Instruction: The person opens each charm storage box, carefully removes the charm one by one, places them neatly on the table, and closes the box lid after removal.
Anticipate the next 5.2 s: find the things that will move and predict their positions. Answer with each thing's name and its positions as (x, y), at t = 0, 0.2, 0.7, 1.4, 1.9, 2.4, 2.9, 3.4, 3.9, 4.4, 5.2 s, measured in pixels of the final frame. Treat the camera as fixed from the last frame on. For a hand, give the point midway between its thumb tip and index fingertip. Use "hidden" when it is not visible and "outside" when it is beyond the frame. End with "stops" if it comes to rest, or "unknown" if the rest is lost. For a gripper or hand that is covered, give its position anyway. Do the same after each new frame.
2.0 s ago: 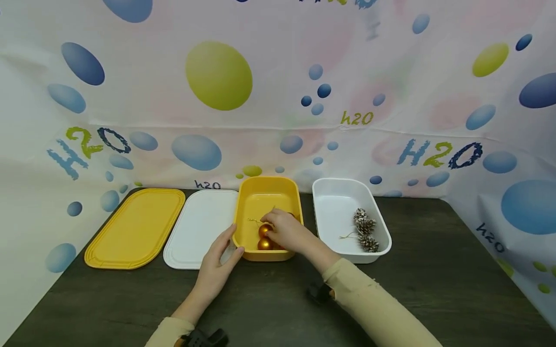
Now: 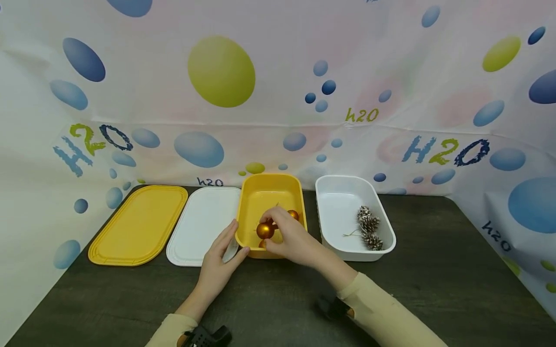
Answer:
orange-gold bauble: (265, 230) (265, 238) (264, 266) (262, 279) (260, 278) stops
orange-gold bauble: (264, 244) (264, 244) (264, 244) (264, 244) (264, 244) (264, 244) (264, 244) (264, 244) (264, 243) (263, 234) (276, 249)
right hand: (262, 233) (261, 242) (262, 270) (258, 282) (257, 281) (264, 279) (266, 240) (262, 243) (262, 246) (261, 236) (273, 250)

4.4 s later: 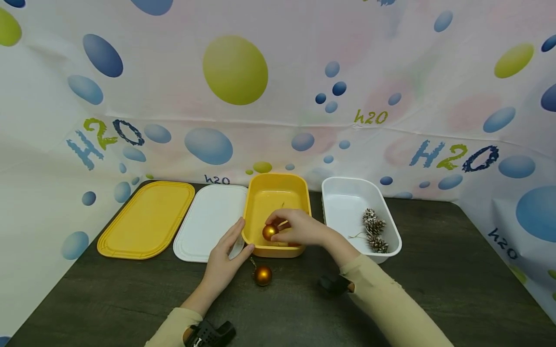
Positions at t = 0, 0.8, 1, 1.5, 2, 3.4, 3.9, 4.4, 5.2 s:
orange-gold bauble: (270, 232) (283, 247) (286, 253) (292, 266) (290, 276) stops
right hand: (267, 235) (280, 248) (283, 254) (287, 268) (285, 280) (282, 277) (291, 273) (299, 259) (288, 212)

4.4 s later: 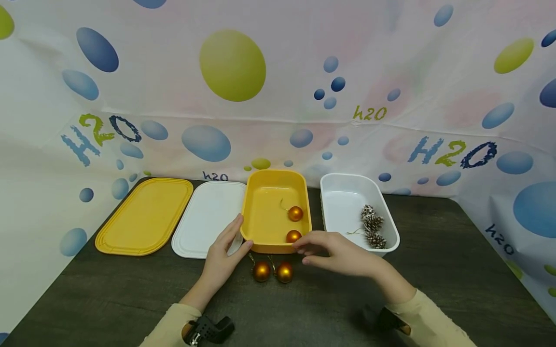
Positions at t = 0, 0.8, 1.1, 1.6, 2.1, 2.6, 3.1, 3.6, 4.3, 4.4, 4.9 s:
orange-gold bauble: (295, 213) (295, 213) (295, 213) (294, 213) (292, 214) (289, 215) (291, 224) (302, 241) (306, 266) (306, 268) (304, 271)
right hand: (297, 256) (287, 209) (287, 208) (290, 210) (289, 211) (286, 216) (289, 224) (300, 242) (305, 269) (304, 270) (302, 273)

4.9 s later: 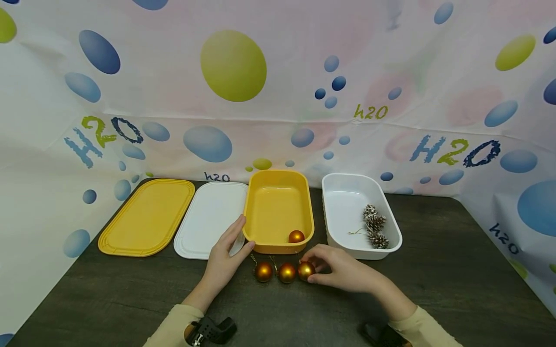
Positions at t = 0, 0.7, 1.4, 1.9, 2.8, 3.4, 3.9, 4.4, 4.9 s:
right hand: (304, 273) (303, 274) (303, 264) (291, 235) (285, 236) (287, 238) (286, 238) (285, 231) (295, 232)

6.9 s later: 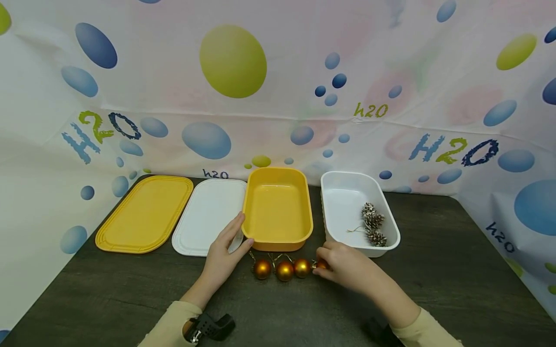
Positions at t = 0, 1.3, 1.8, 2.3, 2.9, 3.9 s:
left hand: (247, 228) (248, 228) (247, 228) (248, 228) (247, 227) (297, 217)
right hand: (317, 270) (325, 271) (361, 251) (395, 234) (388, 234) (389, 235)

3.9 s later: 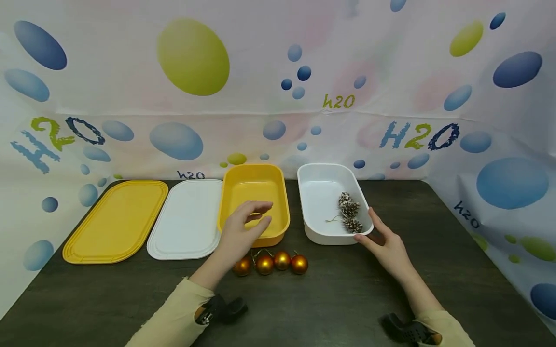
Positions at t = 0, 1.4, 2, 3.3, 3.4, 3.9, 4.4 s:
frosted pine cone ornament: (353, 226) (353, 226) (352, 226) (352, 224) (352, 224) (351, 215) (348, 212)
left hand: (271, 211) (357, 216) (355, 224) (356, 226) (356, 226) (356, 217) (351, 216)

